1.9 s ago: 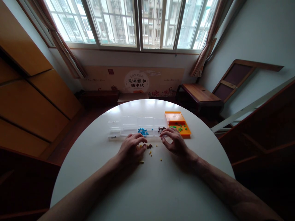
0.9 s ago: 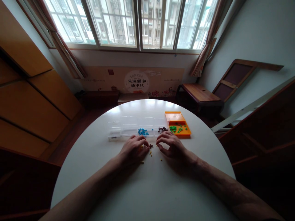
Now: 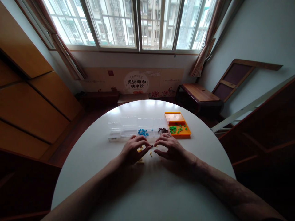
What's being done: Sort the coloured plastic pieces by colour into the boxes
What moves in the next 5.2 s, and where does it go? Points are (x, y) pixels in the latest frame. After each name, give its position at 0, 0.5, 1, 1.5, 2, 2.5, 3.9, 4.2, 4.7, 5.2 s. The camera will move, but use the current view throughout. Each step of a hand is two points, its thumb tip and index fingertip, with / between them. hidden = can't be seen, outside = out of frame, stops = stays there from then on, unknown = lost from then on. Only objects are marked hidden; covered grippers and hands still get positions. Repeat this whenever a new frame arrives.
small brown plastic piece: (152, 146) (154, 150) (155, 147) (162, 133) hidden hidden hidden hidden hidden hidden
small brown plastic piece: hidden hidden hidden hidden hidden (151, 149) (158, 137) (165, 132) hidden hidden
left hand: (150, 147)/(148, 148) (154, 151)/(152, 152) (151, 149)/(151, 149) (150, 148)/(150, 147) (149, 147)/(152, 147) (148, 146)/(149, 148) (150, 147)/(149, 146) (151, 148)/(153, 145) (150, 149)/(151, 149) (150, 148)/(152, 148)
right hand: (155, 151)/(155, 149) (154, 154)/(155, 151) (156, 149)/(155, 148) (165, 134)/(164, 131) (162, 139)/(160, 138) (160, 142)/(158, 141) (161, 137)/(160, 138) (166, 132)/(166, 130) (164, 135)/(163, 135) (163, 137)/(161, 136)

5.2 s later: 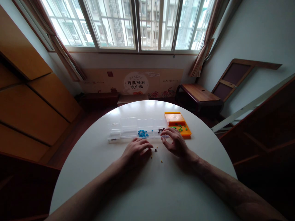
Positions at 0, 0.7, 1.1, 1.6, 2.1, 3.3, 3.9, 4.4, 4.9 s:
small brown plastic piece: (156, 150) (156, 150) (156, 148) (163, 133) hidden hidden hidden hidden hidden
small brown plastic piece: hidden hidden (150, 149) (149, 144) (154, 147) (162, 134) hidden hidden hidden
small brown plastic piece: hidden hidden hidden hidden hidden hidden (147, 143) (154, 149) (158, 141)
left hand: (150, 149)/(152, 149) (150, 148)/(151, 149) (149, 149)/(149, 150) (148, 145)/(148, 146) (153, 149)/(153, 149) (147, 146)/(147, 147) (146, 143)/(146, 145) (153, 150)/(151, 149) (148, 146)/(148, 144)
right hand: (163, 138)/(162, 137) (157, 151)/(156, 149) (157, 149)/(157, 150) (165, 134)/(164, 133) (155, 150)/(155, 148) (164, 136)/(163, 136) (161, 141)/(160, 143) (156, 152)/(154, 148) (159, 142)/(158, 142)

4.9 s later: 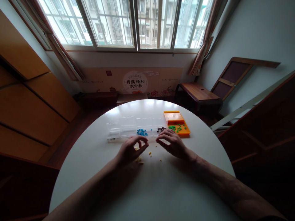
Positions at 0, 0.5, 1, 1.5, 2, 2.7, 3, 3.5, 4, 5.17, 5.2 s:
small brown plastic piece: (156, 141) (163, 132) hidden hidden hidden hidden hidden hidden hidden hidden hidden
small yellow plastic piece: (156, 146) (156, 146) hidden hidden hidden (155, 146) (155, 143) (152, 148) (132, 135) (114, 134) (114, 134)
left hand: (147, 145)/(147, 143) (136, 150)/(136, 147) (129, 167)/(127, 155) (131, 171)/(129, 157) (139, 159)/(133, 155) (145, 149)/(142, 150) (148, 147)/(147, 147) (150, 149)/(150, 149) (131, 136)/(131, 136) (113, 134)/(112, 135) (114, 134)/(112, 136)
right hand: (157, 141)/(157, 142) (165, 133)/(164, 132) (156, 154)/(154, 149) (155, 157)/(149, 157) (155, 153)/(153, 154) (157, 145)/(155, 146) (157, 144)/(156, 145) (153, 149)/(155, 148) (158, 146)/(157, 145) (162, 162)/(161, 160) (162, 162)/(161, 160)

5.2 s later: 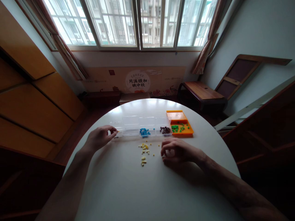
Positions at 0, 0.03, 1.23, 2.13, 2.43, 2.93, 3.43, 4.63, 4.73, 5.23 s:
small yellow plastic piece: (163, 158) (163, 158) (157, 146) (139, 137) (123, 131) (118, 131) hidden hidden hidden hidden
small yellow plastic piece: (159, 145) (159, 145) (159, 145) (159, 145) (159, 145) (159, 145) (157, 145) (132, 132) (125, 129) (119, 130)
left hand: (117, 132)/(115, 134) (117, 132)/(115, 134) (156, 150)/(155, 149) (139, 137)/(139, 137) (123, 132)/(122, 132) (117, 132)/(117, 132) (149, 147)/(148, 145) (132, 132)/(131, 133) (124, 128)/(123, 130) (118, 131)/(117, 132)
right hand: (165, 161)/(164, 159) (165, 161)/(165, 159) (158, 149)/(158, 148) (161, 150)/(160, 148) (160, 147)/(160, 148) (160, 146)/(160, 147) (158, 146)/(160, 148) (157, 156)/(154, 154) (157, 156)/(154, 157) (156, 153)/(157, 155)

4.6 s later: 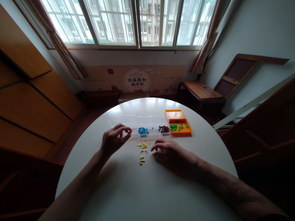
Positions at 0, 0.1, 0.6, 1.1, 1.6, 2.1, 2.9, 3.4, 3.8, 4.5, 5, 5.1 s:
small yellow plastic piece: (131, 131) (124, 128) (118, 130) hidden hidden hidden hidden hidden hidden hidden hidden hidden
small yellow plastic piece: (152, 154) (151, 154) (153, 151) (155, 145) (154, 147) (132, 131) (119, 129) hidden hidden hidden hidden hidden
left hand: (130, 131)/(130, 132) (123, 128)/(122, 129) (117, 130)/(116, 131) (150, 149)/(149, 150) (153, 149)/(154, 149) (132, 132)/(132, 132) (117, 130)/(117, 129) (139, 140)/(140, 141) (143, 148)/(145, 148) (153, 149)/(153, 149) (153, 149)/(152, 150) (149, 145)/(148, 146)
right hand: (155, 155)/(153, 153) (155, 154)/(153, 156) (155, 152)/(155, 154) (156, 147)/(155, 147) (156, 149)/(155, 148) (154, 151)/(148, 143) (155, 150)/(150, 149) (155, 148)/(155, 150) (156, 146)/(156, 148) (156, 146)/(154, 146) (154, 149)/(156, 149) (154, 149)/(157, 149)

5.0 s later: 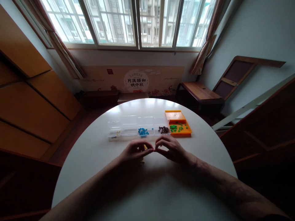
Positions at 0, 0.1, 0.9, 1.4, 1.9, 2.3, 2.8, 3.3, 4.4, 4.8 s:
small yellow plastic piece: (153, 149) (149, 144) (116, 130) hidden hidden hidden hidden hidden hidden hidden
small yellow plastic piece: hidden hidden hidden hidden hidden hidden (140, 147) (141, 147) (117, 130) hidden
left hand: (153, 150)/(152, 151) (149, 146)/(148, 147) (115, 130)/(115, 130) (125, 135)/(122, 139) (129, 139)/(126, 143) (131, 141)/(129, 144) (136, 145)/(136, 145) (139, 147)/(139, 146) (115, 129)/(115, 129) (128, 136)/(128, 137)
right hand: (155, 150)/(157, 150) (154, 150)/(157, 150) (156, 151)/(157, 152) (145, 151)/(147, 149) (145, 149)/(147, 149) (146, 149)/(146, 150) (149, 148)/(149, 147) stops

